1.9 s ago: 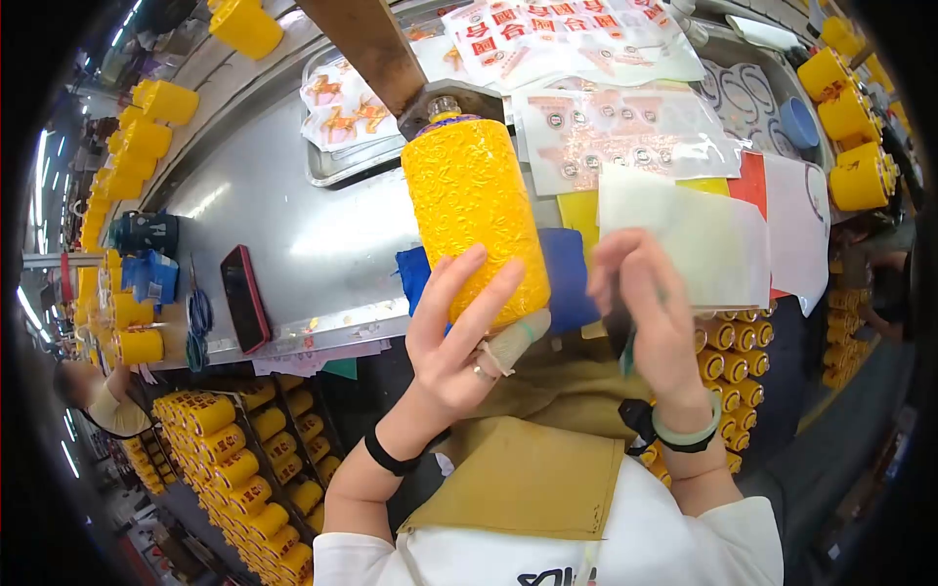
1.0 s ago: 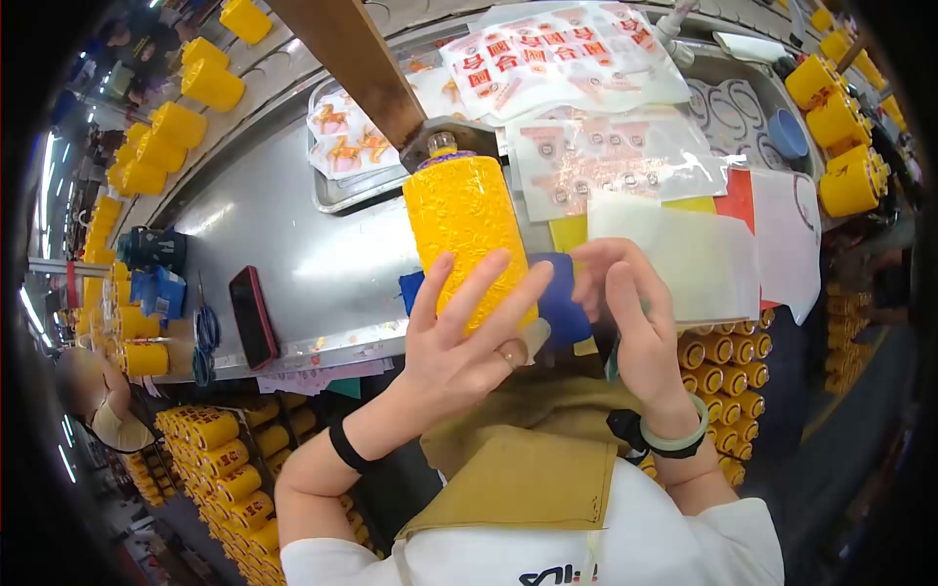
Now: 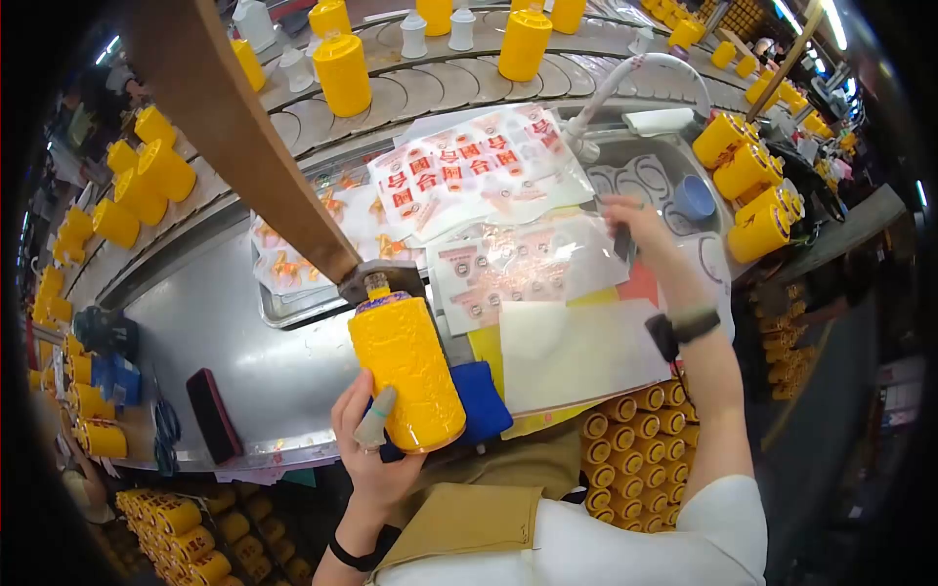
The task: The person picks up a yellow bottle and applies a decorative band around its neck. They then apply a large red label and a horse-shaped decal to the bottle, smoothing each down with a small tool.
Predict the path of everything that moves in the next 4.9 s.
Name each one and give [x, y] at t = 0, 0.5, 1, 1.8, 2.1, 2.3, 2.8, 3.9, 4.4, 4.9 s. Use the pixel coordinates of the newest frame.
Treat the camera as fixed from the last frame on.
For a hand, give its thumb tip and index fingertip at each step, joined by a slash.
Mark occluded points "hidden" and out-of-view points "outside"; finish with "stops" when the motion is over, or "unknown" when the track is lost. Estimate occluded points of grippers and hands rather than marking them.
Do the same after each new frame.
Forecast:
green and black scraper: [623, 242] hidden hidden [583, 207] [471, 311] [425, 326] [433, 302] [456, 340] stops
large red character label: hidden hidden [549, 158] [535, 202] [409, 359] [395, 363] [404, 363] stops
left hand: [425, 429]/[390, 389] [431, 429]/[393, 392] [430, 429]/[393, 392] [432, 432]/[369, 371] [421, 443]/[339, 350] [389, 385]/[341, 326] [405, 382]/[372, 331] [375, 352]/[350, 314] [376, 355]/[352, 314] [383, 360]/[353, 312]
right hand: [608, 210]/[601, 203] [592, 150]/[582, 148] [571, 182]/[552, 174] [552, 193]/[552, 185] [431, 340]/[410, 323] [398, 351]/[377, 323] [385, 318]/[411, 302] [408, 350]/[421, 299] stops

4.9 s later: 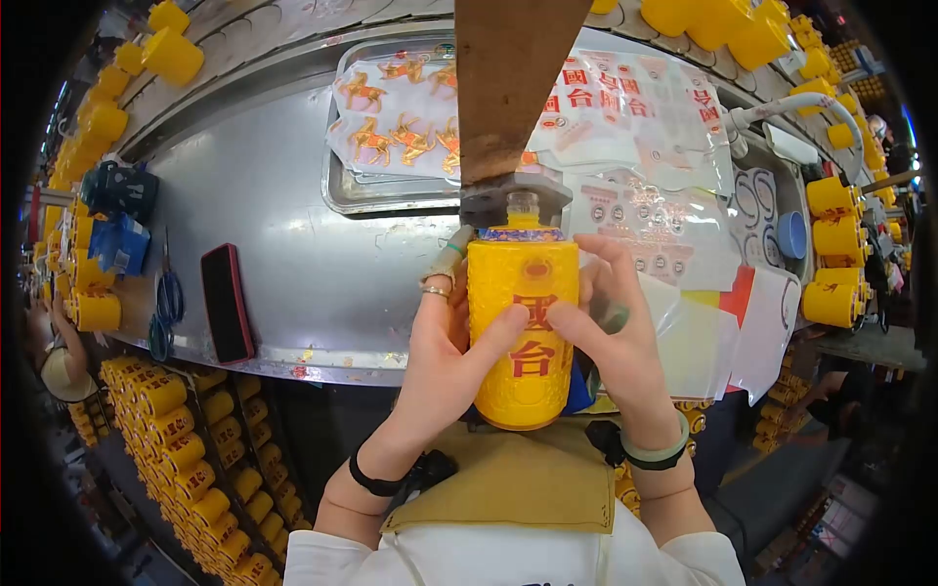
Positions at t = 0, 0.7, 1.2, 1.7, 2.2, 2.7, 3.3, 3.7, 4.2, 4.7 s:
green and black scraper: [610, 315] [609, 315] [609, 315] [609, 315] [624, 248] [602, 235] [598, 218] [563, 241] [603, 234] [588, 257]
left hand: [517, 315]/[478, 231] [509, 304]/[475, 234] [509, 306]/[473, 232] [515, 307]/[484, 236] [524, 318]/[481, 232] [533, 322]/[483, 231] [532, 322]/[481, 230] [533, 320]/[480, 232] [522, 270]/[495, 218] [516, 261]/[503, 220]
right hand: [544, 312]/[573, 246] [547, 311]/[574, 246] [546, 310]/[573, 246] [546, 309]/[573, 244] [633, 254]/[636, 209] [554, 261]/[564, 191] [601, 210]/[584, 152] [600, 243]/[569, 208] [580, 246]/[581, 201] [549, 268]/[563, 229]

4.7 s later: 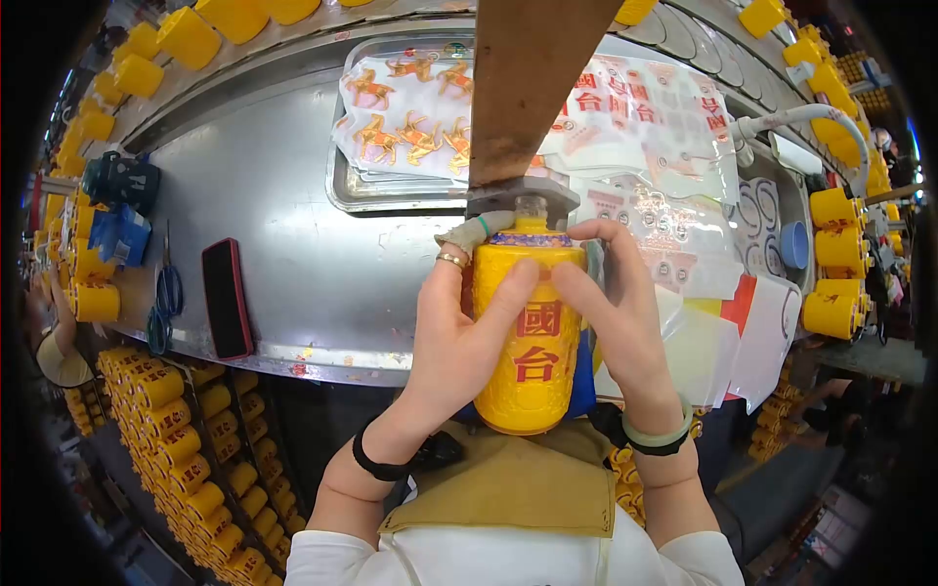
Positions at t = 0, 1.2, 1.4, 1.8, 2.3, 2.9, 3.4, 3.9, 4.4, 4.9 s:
green and black scraper: [595, 264] [597, 293] [595, 299] [538, 286] [625, 334] [604, 340] [587, 322] [544, 389] [596, 320] [588, 329]
left hand: [524, 266]/[511, 224] [521, 312]/[484, 227] [521, 313]/[487, 230] [462, 295]/[479, 241] [525, 361]/[483, 263] [512, 348]/[477, 263] [487, 333]/[481, 261] [461, 316]/[479, 263] [522, 351]/[486, 272] [516, 348]/[487, 271]
right hand: [556, 274]/[571, 234] [554, 310]/[578, 241] [556, 318]/[575, 251] [579, 283]/[549, 254] [581, 332]/[597, 262] [550, 353]/[576, 277] [630, 324]/[633, 283] [548, 438]/[528, 444] [607, 305]/[623, 274] [599, 313]/[604, 283]

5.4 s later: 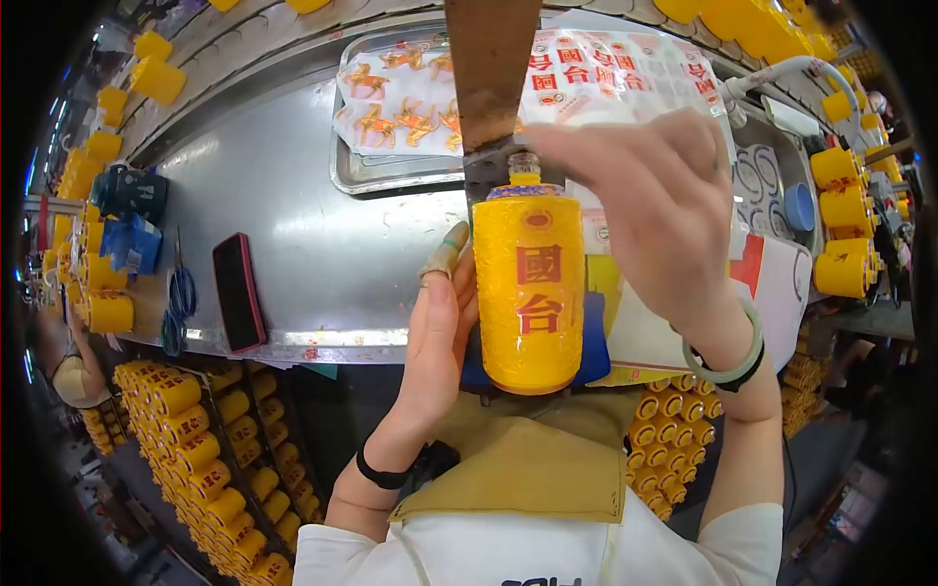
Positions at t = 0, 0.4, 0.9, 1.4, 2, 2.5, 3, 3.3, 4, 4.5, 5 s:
green and black scraper: [547, 234] [496, 186] [632, 173] [636, 276] [603, 311] [603, 295] [568, 265] [544, 245] [680, 255] [726, 230] hidden
large red character label: [538, 283] [539, 284] [540, 283] [525, 284] [532, 283] [535, 283] [544, 269] [539, 273] [527, 284] [519, 285] [520, 281]
left hand: [433, 267]/[470, 225] [391, 264]/[433, 217] [440, 297]/[459, 218] [588, 409]/[573, 323] [553, 423]/[523, 317] [531, 417]/[499, 298] [530, 376]/[470, 276] [534, 374]/[466, 274] [533, 372]/[475, 278] stops
right hand: [584, 205]/[553, 170] [527, 224]/[503, 171] [634, 178]/[645, 154] [631, 279]/[641, 251] [610, 311]/[618, 294] [603, 300]/[610, 283] [533, 365]/[510, 341] [554, 300]/[537, 290] [654, 247]/[658, 220] [726, 238]/[714, 206] [733, 202]/[738, 215]

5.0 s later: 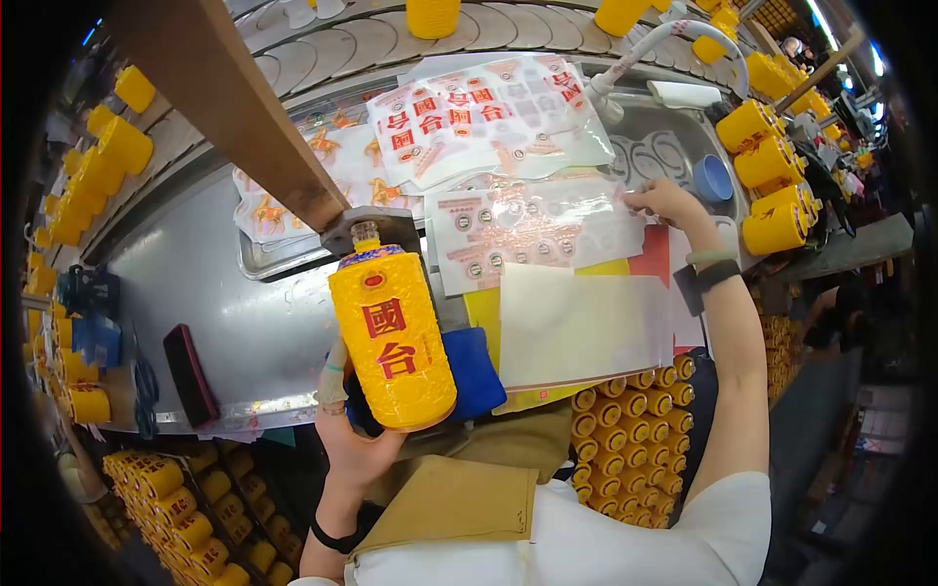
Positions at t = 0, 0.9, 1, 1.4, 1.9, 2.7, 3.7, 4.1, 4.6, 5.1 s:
green and black scraper: hidden hidden hidden [467, 356] [467, 360] [473, 359] [473, 361] [476, 359] [472, 370] [386, 391]
small round seal decal: [621, 202] [519, 294] [498, 312] [387, 403] stops
left hand: [414, 407]/[348, 342] [427, 428]/[342, 339] [415, 412]/[345, 337] [411, 416]/[345, 330] [405, 417]/[344, 329] [419, 415]/[350, 338] stops
right hand: [624, 199]/[635, 209] [414, 413]/[399, 402] [409, 399]/[392, 385] [410, 377]/[437, 351] [408, 378]/[436, 352] [412, 384]/[438, 351] [412, 385]/[439, 350] [415, 382]/[439, 349] [427, 371]/[439, 341] [418, 388]/[379, 375]

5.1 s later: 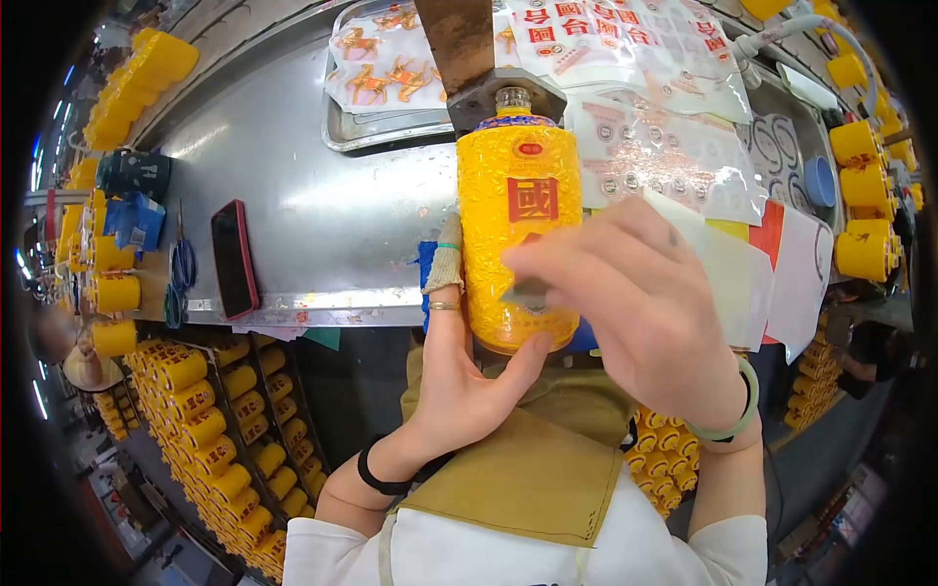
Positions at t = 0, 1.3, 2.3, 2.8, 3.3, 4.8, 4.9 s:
green and black scraper: [528, 296] [616, 323] [585, 365] [605, 339] [615, 328] [576, 342] [572, 342]
large red character label: [533, 218] [570, 219] [573, 221] [524, 219] [526, 222] [558, 219] [568, 219]
small round seal decal: [533, 302] [574, 292] [579, 291] [529, 298] [533, 299] [560, 296] [570, 292]
left hand: [547, 337]/[485, 240] [531, 343]/[466, 230] [521, 359]/[459, 251] [487, 328]/[465, 278] [526, 345]/[547, 328] [524, 333]/[448, 246] [507, 335]/[445, 247]
right hand: [567, 301]/[530, 271] [635, 304]/[631, 283] [601, 342]/[601, 323] [619, 320]/[620, 305] [637, 306]/[634, 286] [594, 397]/[572, 394] [584, 399]/[560, 395]

